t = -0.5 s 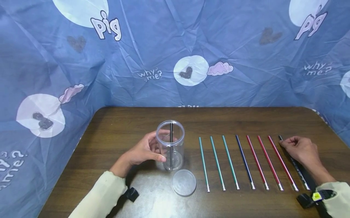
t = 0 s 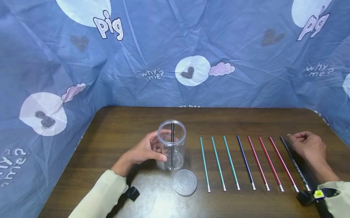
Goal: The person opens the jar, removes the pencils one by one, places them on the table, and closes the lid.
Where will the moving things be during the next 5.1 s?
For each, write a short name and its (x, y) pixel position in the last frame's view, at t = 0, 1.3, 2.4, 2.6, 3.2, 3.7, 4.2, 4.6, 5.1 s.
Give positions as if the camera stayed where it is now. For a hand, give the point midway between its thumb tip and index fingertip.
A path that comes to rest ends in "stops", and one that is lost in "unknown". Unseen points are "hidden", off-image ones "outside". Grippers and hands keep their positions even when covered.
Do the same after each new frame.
black pencil: (172, 146) (172, 146) (172, 146) (172, 146) (172, 146) (172, 146) (173, 145) (172, 139) (171, 137)
right hand: (283, 137) (216, 136) (181, 124) (175, 123) (171, 127) (172, 125) (173, 124) (172, 120) (170, 117)

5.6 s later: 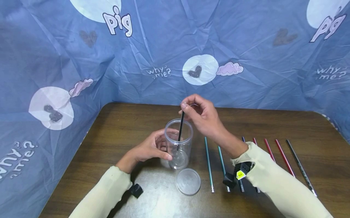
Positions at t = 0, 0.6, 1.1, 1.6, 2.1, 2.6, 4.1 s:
black pencil: (181, 127) (182, 120) (193, 108) (214, 98) (238, 97) (249, 115) (327, 150)
right hand: (181, 106) (185, 95) (201, 79) (229, 67) (256, 65) (260, 85) (318, 122)

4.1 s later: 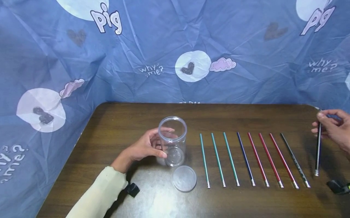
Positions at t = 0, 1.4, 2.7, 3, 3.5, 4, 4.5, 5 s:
black pencil: (319, 143) (308, 156) (309, 160) stops
right hand: (310, 115) (287, 133) (288, 133) (289, 132) (290, 131) (291, 124) (269, 120) (241, 129)

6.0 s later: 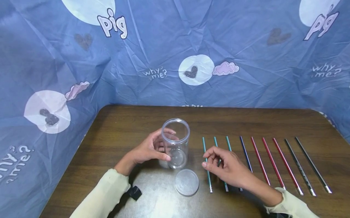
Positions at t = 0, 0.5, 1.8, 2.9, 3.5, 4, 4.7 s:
clear round plastic lid: (187, 182) (187, 182) (189, 181) (211, 130) (202, 120) (177, 128) (176, 130)
right hand: (201, 159) (185, 174) (185, 177) (208, 129) (199, 120) (178, 127) (175, 130)

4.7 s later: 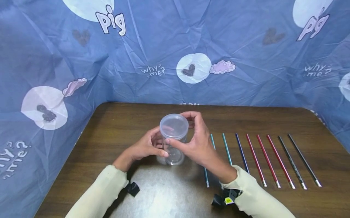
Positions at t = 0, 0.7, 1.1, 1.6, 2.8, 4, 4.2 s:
right hand: (173, 127) (173, 128) (181, 118) (181, 120) (177, 124) (182, 118) (181, 119)

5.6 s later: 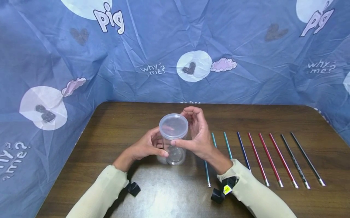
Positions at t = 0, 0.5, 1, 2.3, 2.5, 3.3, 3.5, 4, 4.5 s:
right hand: (177, 124) (183, 119) (182, 120) (176, 125) stops

